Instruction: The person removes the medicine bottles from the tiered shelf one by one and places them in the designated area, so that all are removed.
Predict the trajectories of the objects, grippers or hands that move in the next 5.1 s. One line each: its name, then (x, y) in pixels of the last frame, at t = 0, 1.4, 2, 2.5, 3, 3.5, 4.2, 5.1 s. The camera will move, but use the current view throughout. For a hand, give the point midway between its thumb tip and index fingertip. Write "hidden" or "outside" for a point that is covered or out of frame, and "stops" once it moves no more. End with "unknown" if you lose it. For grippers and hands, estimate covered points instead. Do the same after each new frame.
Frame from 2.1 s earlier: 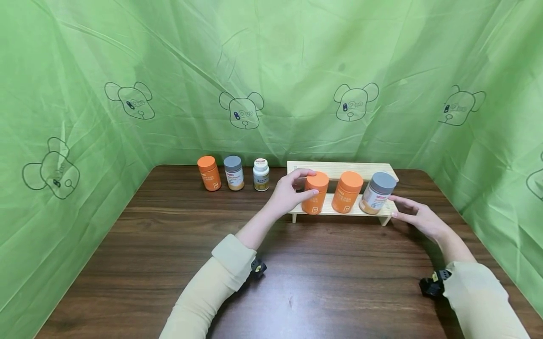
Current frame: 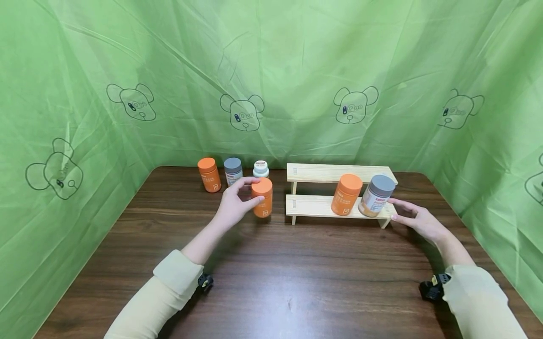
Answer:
left hand: (259, 190) (258, 188) (259, 181) (273, 174) (294, 169) (317, 173) (340, 180) (353, 186)

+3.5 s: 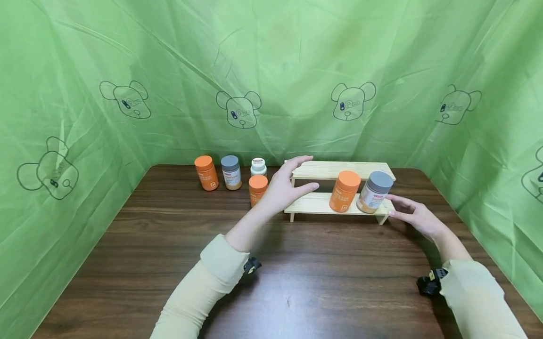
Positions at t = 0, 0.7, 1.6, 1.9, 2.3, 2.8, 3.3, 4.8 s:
orange medicine bottle: (344, 191) (344, 191) (345, 192) (346, 192) (346, 191) (343, 190) (333, 189) (261, 174)
left hand: (315, 170) (338, 177) (352, 183) (351, 183) (352, 181) (349, 180) (339, 177) (258, 165)

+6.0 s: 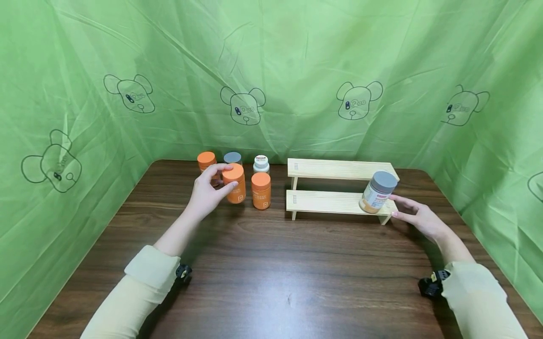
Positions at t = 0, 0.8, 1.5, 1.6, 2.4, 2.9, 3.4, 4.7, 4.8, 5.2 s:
left hand: (232, 176) (231, 183) (232, 179) (233, 178) (256, 166) (280, 159) (309, 153) (377, 172) (379, 175) (388, 184)

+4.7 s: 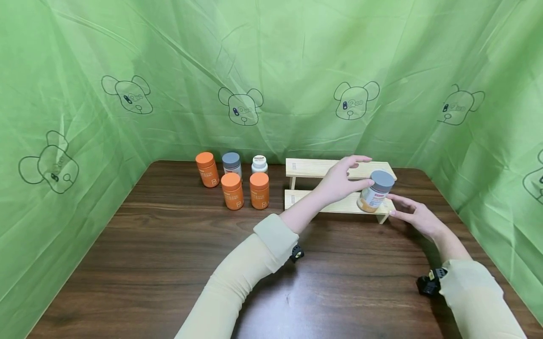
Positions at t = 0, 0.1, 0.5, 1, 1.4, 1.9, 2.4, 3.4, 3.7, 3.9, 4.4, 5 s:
gray-capped medicine bottle: (375, 191) (375, 191) (375, 191) (376, 192) (375, 191) (372, 189) (366, 184) (330, 177) (313, 176) (302, 175) (274, 175) (241, 178)
left hand: (374, 171) (377, 174) (386, 183) (386, 183) (385, 183) (382, 180) (375, 175) (335, 165) (317, 164) (305, 162) (274, 164) (237, 169)

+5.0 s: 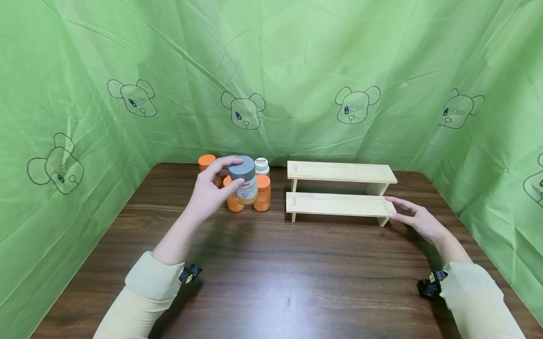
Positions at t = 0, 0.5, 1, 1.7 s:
gray-capped medicine bottle: (243, 180) (214, 180) (202, 182) (202, 191)
left hand: (240, 171) (209, 170) (196, 172) (195, 182)

